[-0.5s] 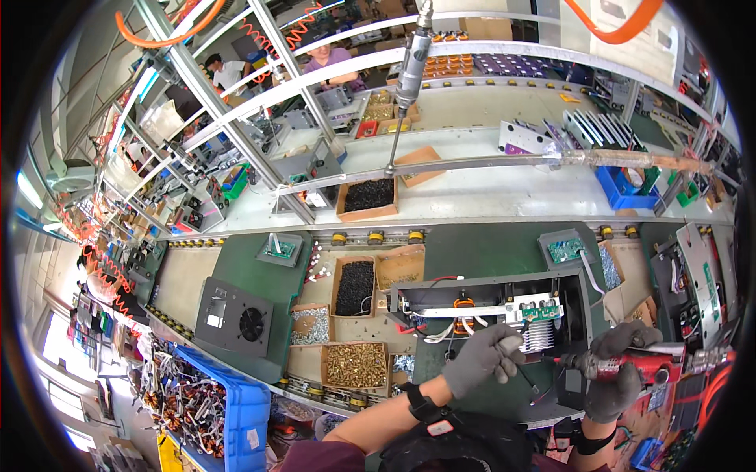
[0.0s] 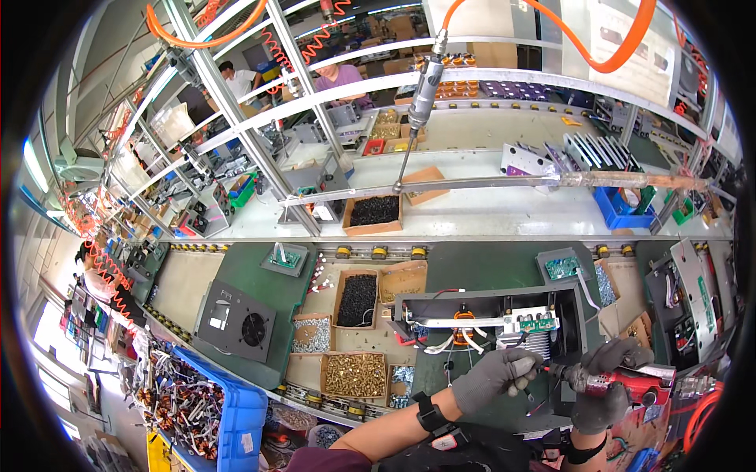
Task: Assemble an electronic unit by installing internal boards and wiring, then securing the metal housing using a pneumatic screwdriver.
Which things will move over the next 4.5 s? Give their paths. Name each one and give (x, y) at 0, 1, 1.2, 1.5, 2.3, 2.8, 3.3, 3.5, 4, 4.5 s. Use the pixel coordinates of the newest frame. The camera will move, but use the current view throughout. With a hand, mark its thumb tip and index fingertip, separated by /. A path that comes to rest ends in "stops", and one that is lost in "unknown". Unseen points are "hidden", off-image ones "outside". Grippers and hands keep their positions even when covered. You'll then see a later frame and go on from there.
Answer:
red pneumatic screwdriver: (622, 386) (626, 364) (636, 362) (639, 369) (648, 368) (623, 333) (602, 318) (600, 313) (600, 304) (592, 303)
black wire lead: (521, 337) (521, 337) (521, 337) (521, 337) (521, 337) (527, 335) (531, 332) (534, 337) (535, 346) (538, 348)
small brass screw: (542, 368) (537, 370) (537, 368) (555, 370) (572, 365) (563, 325) (557, 310) hidden hidden hidden
left hand: (529, 359)/(541, 362) (526, 349)/(529, 378) (524, 372)/(523, 359) (505, 395)/(506, 387) (511, 419)/(502, 418) (551, 337)/(549, 328) (522, 340)/(524, 328) (519, 348)/(526, 332) (516, 351)/(528, 334) (514, 353)/(529, 338)
right hand: (617, 384)/(629, 355) (637, 356)/(637, 331) (649, 355)/(646, 328) (659, 357)/(659, 335) (666, 363)/(662, 345) (629, 329)/(633, 304) (582, 313)/(595, 293) (579, 309)/(588, 289) (578, 301)/(586, 284) (568, 303)/(576, 284)

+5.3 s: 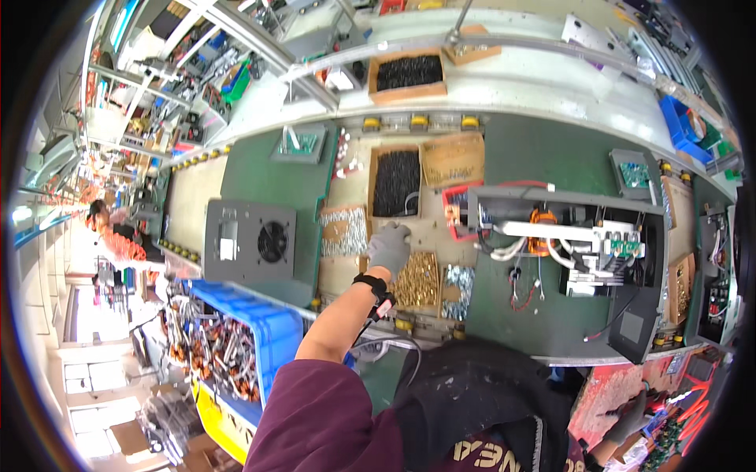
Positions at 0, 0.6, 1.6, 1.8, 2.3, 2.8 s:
red pneumatic screwdriver: (650, 401) hidden (645, 438) (630, 450) (633, 433) (568, 409)
left hand: (409, 238)/(411, 232) (453, 175)/(451, 174) (447, 176)/(446, 173) (444, 178)/(444, 176) (427, 169)/(429, 156) (473, 292)/(488, 282)
right hand: (646, 390)/(650, 391) (610, 437)/(623, 440) (638, 409)/(647, 412) (618, 425)/(631, 422) (613, 396)/(640, 392) (545, 431)/(598, 370)

